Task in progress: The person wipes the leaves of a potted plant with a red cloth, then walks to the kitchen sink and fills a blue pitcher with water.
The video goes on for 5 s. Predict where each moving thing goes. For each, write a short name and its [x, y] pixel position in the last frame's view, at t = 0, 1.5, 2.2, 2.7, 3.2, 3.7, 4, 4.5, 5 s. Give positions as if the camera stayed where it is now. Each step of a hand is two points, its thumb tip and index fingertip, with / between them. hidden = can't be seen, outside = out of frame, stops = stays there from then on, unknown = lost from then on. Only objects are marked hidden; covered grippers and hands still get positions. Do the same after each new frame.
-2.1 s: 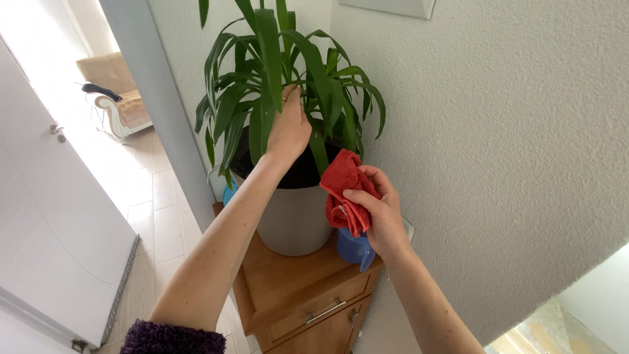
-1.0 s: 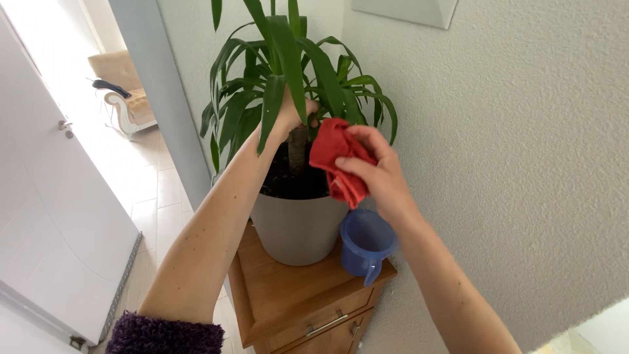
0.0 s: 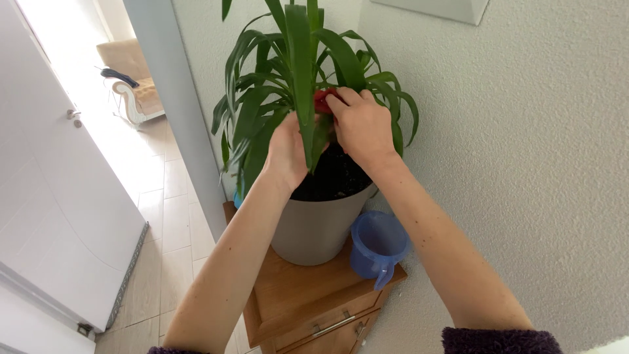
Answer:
red cloth: [324, 100] [355, 171] [340, 112] [337, 150] [329, 180] [405, 130] [387, 34] [362, 78] [368, 127]
left hand: [307, 108]/[326, 108] [332, 146]/[324, 117] [328, 159]/[323, 124] [289, 131]/[324, 122] [296, 132]/[327, 124] [328, 123]/[325, 105] [349, 75]/[350, 71] [346, 45]/[373, 51] [335, 60]/[350, 65]
right hand: [339, 116]/[330, 100] [356, 170]/[346, 154] [345, 116]/[339, 113] [338, 136]/[327, 127] [332, 180]/[315, 166] [406, 130]/[400, 102] [397, 34]/[378, 3] [367, 69]/[344, 67] [362, 111]/[352, 98]

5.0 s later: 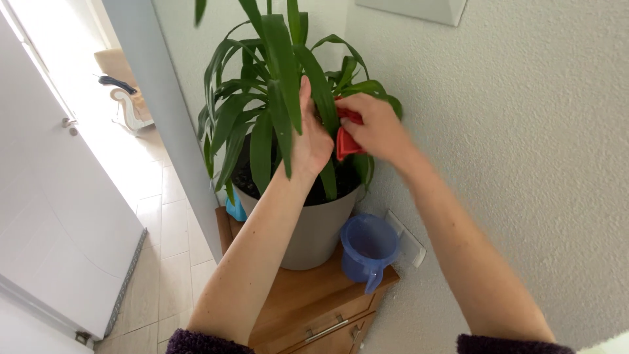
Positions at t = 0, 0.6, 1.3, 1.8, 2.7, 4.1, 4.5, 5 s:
red cloth: [347, 133] [369, 162] [346, 151] [355, 209] [383, 327] outside outside outside
blue plastic pitcher: [369, 250] [369, 250] [369, 250] [369, 250] [369, 250] [337, 300] outside outside
left hand: [307, 68]/[327, 71] [310, 78]/[326, 76] [312, 113]/[340, 106] [315, 140]/[343, 134] [325, 292]/[334, 293] outside outside outside
right hand: [340, 118]/[330, 104] [371, 154]/[367, 138] [347, 141]/[337, 122] [354, 202]/[344, 185] [383, 297]/[382, 301] outside/[338, 335] outside outside

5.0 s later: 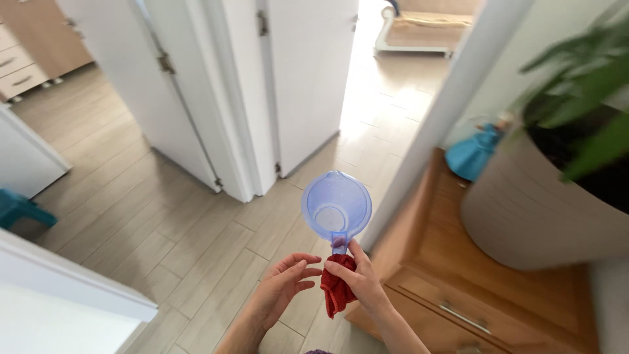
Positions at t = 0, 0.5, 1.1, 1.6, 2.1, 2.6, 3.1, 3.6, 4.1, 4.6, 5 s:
red cloth: [337, 284] [233, 236] [133, 200] [108, 150] [107, 89] [110, 40] [91, 16] [85, 17] [76, 20] [35, 15] outside
blue plastic pitcher: [336, 207] [206, 165] [89, 131] [57, 90] [57, 37] [55, 2] outside outside outside outside outside
left hand: [307, 261]/[317, 262] [198, 215]/[210, 215] [100, 201]/[111, 199] [71, 161]/[80, 159] [63, 98]/[69, 97] [67, 73]/[73, 73] [66, 49]/[71, 50] [69, 40]/[73, 40] [59, 38]/[62, 40] [6, 23]/[11, 26] outside
right hand: [326, 261]/[333, 251] [218, 219]/[228, 212] [117, 184]/[127, 178] [91, 139]/[97, 136] [90, 81]/[92, 78] [91, 32]/[90, 35] [74, 12]/[72, 15] [68, 12]/[68, 15] [59, 14]/[59, 17] [17, 9]/[19, 12] outside

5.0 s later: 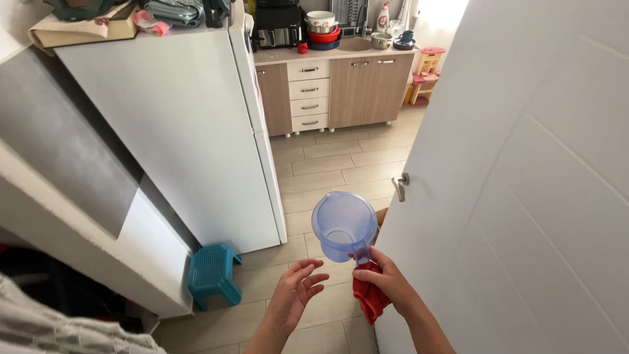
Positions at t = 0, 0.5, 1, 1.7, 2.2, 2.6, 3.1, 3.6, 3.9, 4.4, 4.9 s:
red cloth: [370, 292] [352, 221] [344, 145] [341, 108] [337, 82] [331, 75] [352, 58] [362, 41] [363, 38] [360, 20] [367, 18]
blue plastic pitcher: [344, 226] [333, 173] [328, 110] [332, 81] [334, 58] [333, 52] [350, 37] [357, 26] [355, 23] [348, 14] [351, 13]
left hand: [313, 266]/[318, 262] [308, 211]/[312, 210] [313, 137]/[316, 137] [318, 99]/[322, 99] [326, 71]/[331, 74] [332, 57]/[336, 62] [350, 41]/[351, 47] [358, 30]/[360, 36] [355, 27]/[355, 34] [349, 17]/[349, 23] [351, 16]/[350, 20]
right hand: [354, 271]/[349, 259] [339, 206]/[338, 199] [335, 133]/[334, 131] [335, 98]/[335, 97] [333, 74]/[335, 73] [328, 68]/[331, 67] [347, 54]/[347, 50] [358, 38]/[356, 33] [360, 34]/[359, 33] [359, 16]/[358, 18] [366, 14]/[366, 15]

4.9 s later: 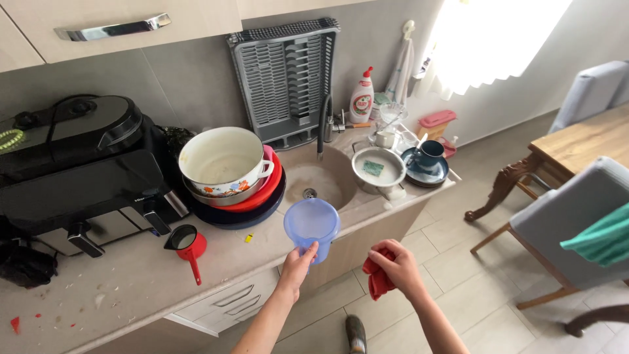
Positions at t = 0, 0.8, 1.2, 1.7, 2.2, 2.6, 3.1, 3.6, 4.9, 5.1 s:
red cloth: [379, 273] [359, 130] [358, 124] [364, 116] [365, 120] [349, 127] [349, 127] [346, 125] [362, 166] [369, 176]
blue plastic pitcher: [312, 228] [320, 171] [320, 164] [321, 155] [320, 147] [320, 146] [320, 148] [321, 149] [331, 148] [350, 147]
left hand: [316, 243]/[314, 254] [323, 175]/[321, 188] [323, 169]/[320, 179] [324, 159]/[324, 168] [324, 152]/[323, 158] [324, 150]/[322, 157] [324, 152]/[322, 158] [325, 154]/[324, 160] [328, 158]/[341, 164] [352, 154]/[358, 160]
right hand: [372, 253]/[372, 254] [353, 121]/[354, 110] [344, 121]/[342, 109] [348, 117]/[340, 111] [350, 119]/[350, 117] [339, 120]/[347, 122] [338, 120]/[344, 122] [335, 117]/[339, 119] [354, 152]/[350, 157] [366, 162]/[362, 162]

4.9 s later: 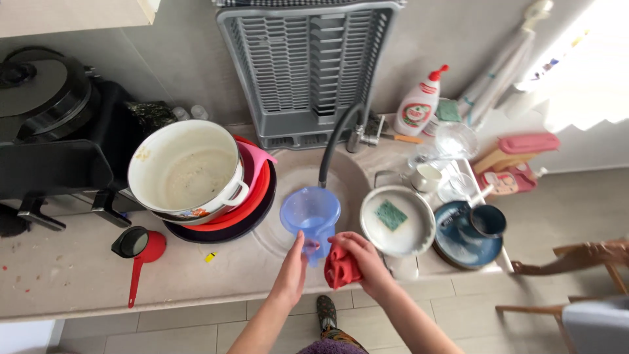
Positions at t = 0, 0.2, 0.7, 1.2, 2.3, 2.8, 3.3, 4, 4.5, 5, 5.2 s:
red cloth: [341, 266] [340, 296] outside outside outside outside outside outside hidden hidden hidden
blue plastic pitcher: [311, 217] [331, 237] [415, 322] outside outside hidden hidden hidden hidden hidden hidden
left hand: [299, 233]/[316, 247] [322, 259]/[340, 254] outside outside outside outside outside outside unknown
right hand: [337, 240]/[332, 241] [343, 274]/[344, 261] outside outside outside unknown

